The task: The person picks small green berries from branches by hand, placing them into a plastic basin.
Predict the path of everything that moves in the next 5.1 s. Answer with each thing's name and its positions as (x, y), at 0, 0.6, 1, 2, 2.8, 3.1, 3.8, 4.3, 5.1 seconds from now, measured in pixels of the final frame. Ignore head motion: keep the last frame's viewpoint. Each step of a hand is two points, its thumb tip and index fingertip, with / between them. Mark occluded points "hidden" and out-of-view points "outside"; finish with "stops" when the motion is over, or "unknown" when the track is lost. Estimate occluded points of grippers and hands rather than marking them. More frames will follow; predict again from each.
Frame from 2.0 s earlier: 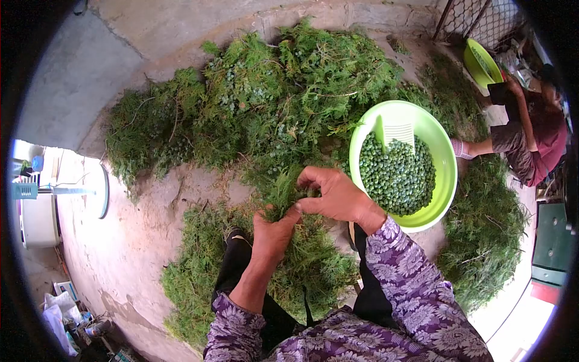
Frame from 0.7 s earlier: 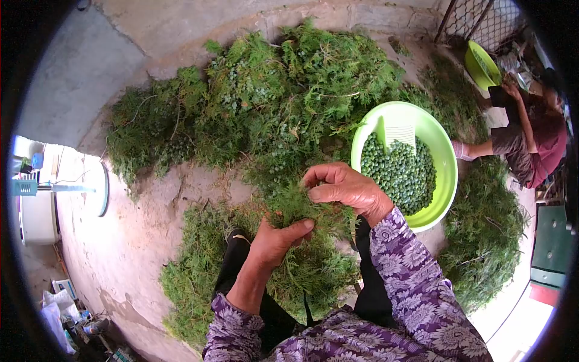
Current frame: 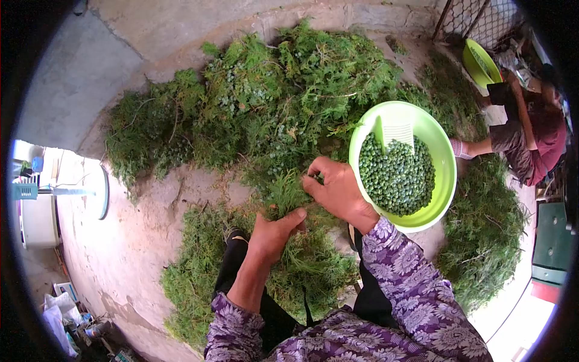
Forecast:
leafy green cypress sprig: (285, 199) (253, 192) (249, 199) hidden hidden hidden hidden hidden hidden
handful of green berries: hidden hidden hidden hidden hidden hidden (277, 225) (300, 212) hidden
left hand: (305, 211)/(302, 209) (227, 187)/(246, 183) (228, 192)/(247, 184) (303, 254)/(290, 232) (223, 272)/(220, 253) (229, 276)/(224, 256) (233, 284)/(225, 262) (235, 284)/(228, 265) (233, 278)/(227, 255)
right hand: (310, 176)/(318, 173) (403, 140)/(407, 139) (313, 178)/(318, 161) (284, 268)/(282, 257) (267, 218)/(267, 212) (258, 214)/(259, 210) (274, 216)/(274, 220) (295, 206)/(294, 204) (288, 209)/(292, 209)

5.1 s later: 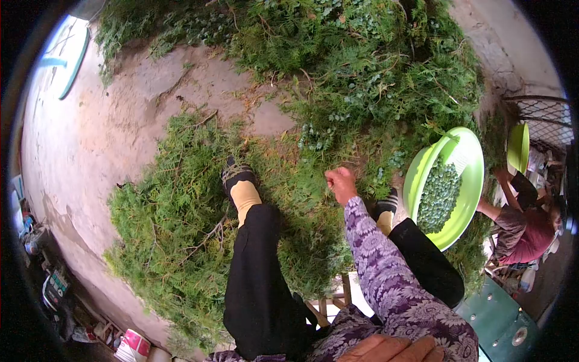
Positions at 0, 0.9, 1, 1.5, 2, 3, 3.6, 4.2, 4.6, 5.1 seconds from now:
cypress sprig with green berries: hidden hidden hidden (323, 177) (323, 177) (323, 203) (321, 184) (328, 179) (375, 202) outside
handful of green berries: hidden hidden hidden hidden hidden hidden hidden (349, 175) (369, 219) (400, 302)
left hand: outside/(443, 350) (424, 361)/(445, 340) (424, 361)/(445, 338) (428, 349)/(446, 325) (426, 345)/(443, 318) unknown
right hand: (327, 174)/(331, 175) (364, 198)/(361, 201) (367, 190)/(365, 200) (362, 192)/(362, 194) (328, 179)/(332, 178) (322, 217)/(329, 221) (341, 180)/(340, 183) (351, 163)/(349, 166) (405, 190)/(403, 198) outside

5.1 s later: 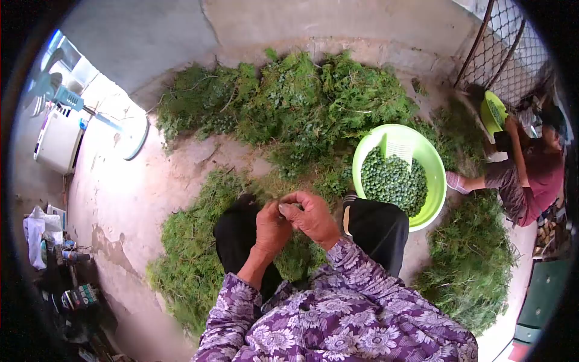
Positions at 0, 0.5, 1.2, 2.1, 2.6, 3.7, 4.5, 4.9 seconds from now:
cypress sprig with green berries: (280, 195) (254, 271) (283, 264) (270, 265) (281, 267) (236, 268) (279, 250) (236, 260)
handful of green berries: (316, 213) (325, 253) hidden (326, 270) hidden (327, 251) (326, 259) (337, 252)
left hand: (289, 212)/(284, 198) (228, 264)/(240, 239) (262, 238)/(278, 229) (230, 220)/(244, 224) (245, 224)/(259, 231) (205, 229)/(230, 241) (248, 221)/(262, 229) (214, 222)/(233, 234)
right hand: (284, 205)/(284, 203) (324, 239)/(317, 241) (307, 275)/(312, 262) (328, 261)/(314, 254) (308, 269)/(299, 247) (320, 236)/(318, 234) (310, 267)/(306, 257) (337, 241)/(326, 240)

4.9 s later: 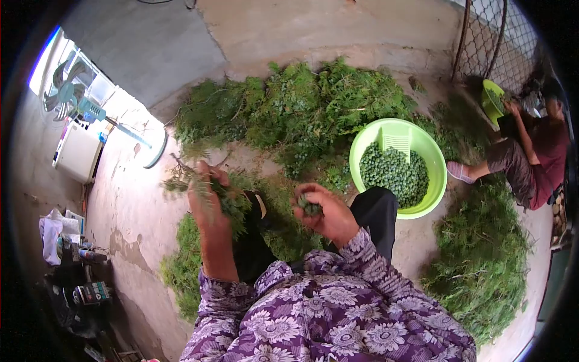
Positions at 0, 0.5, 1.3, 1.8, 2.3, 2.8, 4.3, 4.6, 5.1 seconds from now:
cypress sprig with green berries: (215, 192) (298, 175) (295, 185) (285, 185) (284, 197) (297, 193) (283, 202) (286, 202) (284, 195)
handful of green berries: (309, 206) (314, 187) (312, 188) (315, 189) (318, 190) (316, 194) hidden hidden hidden
left hand: (203, 163)/(217, 176) (301, 195)/(296, 185) (301, 193)/(300, 188) (294, 187)/(290, 185) (296, 197)/(291, 193) (316, 205)/(311, 198) (275, 178)/(283, 181) (274, 177)/(283, 178) (271, 175)/(285, 177)
right hand: (307, 195)/(299, 195) (333, 167)/(312, 167) (333, 168)/(306, 172) (313, 184)/(307, 179) (327, 174)/(315, 175) (326, 171)/(300, 179) (374, 174)/(371, 170) (312, 209)/(313, 197) (298, 218)/(300, 194)

